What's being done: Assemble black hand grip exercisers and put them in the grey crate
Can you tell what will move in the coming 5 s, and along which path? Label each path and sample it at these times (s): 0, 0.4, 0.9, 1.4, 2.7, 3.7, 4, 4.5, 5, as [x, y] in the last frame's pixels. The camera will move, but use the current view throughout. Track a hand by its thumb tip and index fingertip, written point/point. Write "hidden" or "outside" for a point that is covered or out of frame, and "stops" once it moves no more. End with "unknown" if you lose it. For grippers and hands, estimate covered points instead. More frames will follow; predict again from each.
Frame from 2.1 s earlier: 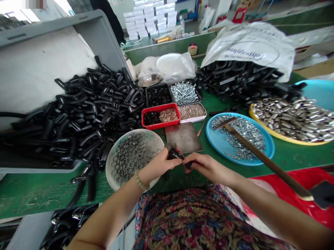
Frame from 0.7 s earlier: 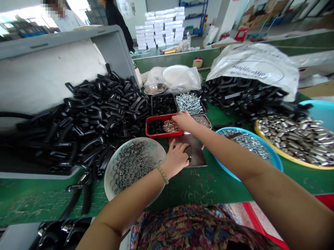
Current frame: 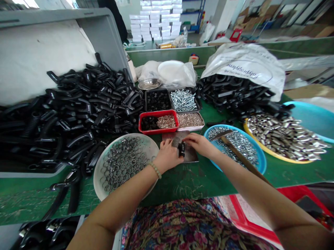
wooden-handled hammer: [241, 157] [241, 157] [228, 156] [222, 157] [263, 165] stops
black grip handle with spring: [181, 149] [180, 150] [181, 149] [180, 150] [174, 146] [174, 144] [181, 149] [181, 160] [178, 165]
left hand: [181, 156]/[179, 146] [181, 155]/[179, 143] [181, 155]/[178, 148] [180, 155]/[182, 144] [184, 150]/[177, 137] [177, 143]/[175, 141] [183, 141]/[181, 142] [181, 142]/[178, 149] [183, 145]/[181, 147]
right hand: [186, 141]/[182, 141] [182, 145]/[181, 146] [220, 145]/[220, 139] [208, 146]/[204, 138] [187, 146]/[185, 143] [267, 106]/[260, 101] [263, 107]/[253, 105] [239, 98]/[241, 98] [196, 131]/[195, 143]

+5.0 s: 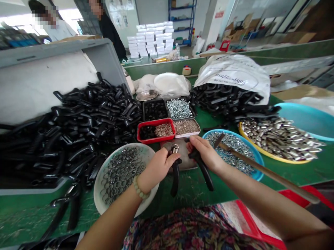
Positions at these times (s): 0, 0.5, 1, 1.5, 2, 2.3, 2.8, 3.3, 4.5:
wooden-handled hammer: [261, 169] [261, 169] [261, 169] [261, 169] [261, 169] [261, 169] [261, 169] [262, 172] [235, 155]
black grip handle with spring: [175, 172] [170, 178] [168, 179] [162, 155] [171, 153] [171, 153] [175, 156] stops
plain black grip handle: [201, 167] [202, 181] [185, 183] [178, 171] [173, 164] [173, 164] [179, 162] [180, 164] [184, 166]
left hand: [178, 152]/[177, 154] [178, 157]/[174, 162] [177, 159]/[173, 164] [179, 163]/[179, 164] [161, 129]/[161, 130] [159, 126]/[160, 127] [175, 153]/[177, 150] [178, 155]/[178, 155] [180, 158]/[179, 164]
right hand: [188, 138]/[189, 149] [177, 145]/[182, 158] [180, 150]/[180, 162] [166, 128]/[166, 129] [188, 146]/[187, 148] [189, 150]/[189, 151] [207, 151]/[205, 142] [225, 151]/[225, 145] [204, 135]/[204, 132]

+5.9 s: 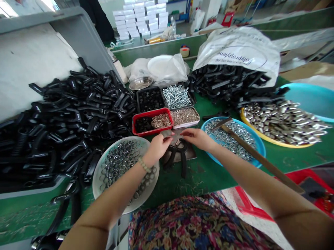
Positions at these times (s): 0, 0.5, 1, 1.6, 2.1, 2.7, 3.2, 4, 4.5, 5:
wooden-handled hammer: [256, 155] [256, 155] [256, 155] [256, 155] [256, 155] [219, 158] [218, 160] [215, 163] [219, 167] [226, 170]
left hand: [172, 138]/[174, 135] [177, 148]/[174, 148] [176, 153]/[175, 153] [176, 158]/[175, 158] [177, 158]/[175, 158] [176, 158]/[175, 158] [176, 159]/[175, 160] [180, 111]/[180, 113] [182, 109]/[181, 111] [181, 146]/[179, 146]
right hand: [184, 138]/[181, 137] [182, 138]/[180, 140] [181, 140]/[180, 141] [181, 139]/[180, 140] [181, 144]/[177, 145] [207, 145]/[203, 135] unknown

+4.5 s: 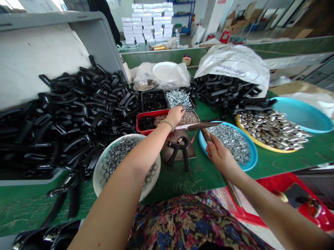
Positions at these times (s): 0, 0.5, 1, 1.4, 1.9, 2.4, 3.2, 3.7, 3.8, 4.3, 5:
wooden-handled hammer: [219, 161] [224, 164] [220, 166] [207, 161] [234, 153] [243, 158] stops
black grip handle with spring: [173, 152] [177, 150] [178, 148] [171, 154] [174, 152] [174, 151] [189, 155] [193, 142] [187, 149] [46, 197] [59, 200]
plain black grip handle: [186, 155] [189, 154] [186, 155] [186, 155] [187, 153] [185, 150] [200, 154] [199, 143] [185, 146] [62, 191] [72, 197]
left hand: [184, 111]/[183, 112] [182, 144]/[180, 144] [182, 150]/[181, 150] [173, 163]/[176, 154] [155, 127]/[153, 125] [155, 121]/[156, 124] [174, 143]/[173, 140] [168, 148]/[165, 143] [177, 160]/[176, 159] [49, 192]/[48, 199] [112, 130]/[113, 128]
right hand: [208, 142]/[205, 134] [211, 148]/[207, 140] [209, 150]/[204, 143] [199, 153]/[194, 141] [220, 146]/[220, 134] [185, 152]/[191, 153] [200, 145]/[203, 160] [196, 149]/[192, 139] [192, 153]/[189, 146] [177, 105]/[179, 104] [179, 112]/[178, 110]

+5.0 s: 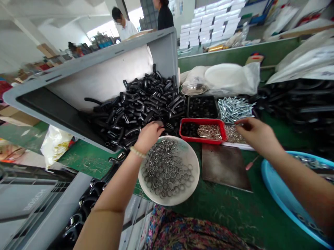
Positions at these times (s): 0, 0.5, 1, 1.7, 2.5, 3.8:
silver bolt: hidden [246, 153] [237, 150] [244, 160] [254, 172] hidden
small black knob: hidden hidden hidden [231, 160] hidden [227, 191]
left hand: [161, 130]/[161, 128] [207, 111]/[204, 110] [228, 156]/[225, 148] [236, 189]/[234, 175] [236, 167]/[237, 163] [230, 208]/[227, 185]
right hand: [236, 127]/[235, 125] [247, 155]/[244, 150] [242, 155]/[240, 151] [227, 183]/[221, 177] [254, 176]/[254, 172] [226, 204]/[221, 195]

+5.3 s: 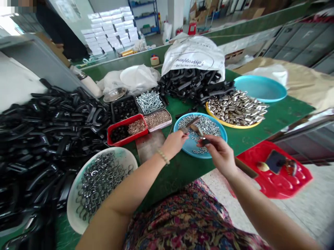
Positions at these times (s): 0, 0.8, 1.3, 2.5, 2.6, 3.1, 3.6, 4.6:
silver bolt: [201, 138] [190, 140] [190, 139] [145, 157] [142, 159] [144, 154] [135, 170] [143, 164]
small black knob: [206, 142] [193, 146] [192, 145] [151, 160] [149, 162] [149, 159] [139, 175] [148, 168]
left hand: [189, 138]/[189, 137] [195, 145]/[194, 145] [197, 144]/[197, 145] [139, 161]/[141, 154] [137, 160]/[140, 158] [125, 158]/[135, 150] [132, 165]/[134, 169] [130, 167]/[141, 164]
right hand: [206, 145]/[203, 137] [195, 148]/[194, 142] [195, 147]/[194, 142] [152, 159]/[151, 157] [150, 160]/[151, 156] [151, 159]/[150, 156] [147, 173]/[140, 173] [150, 167]/[150, 162]

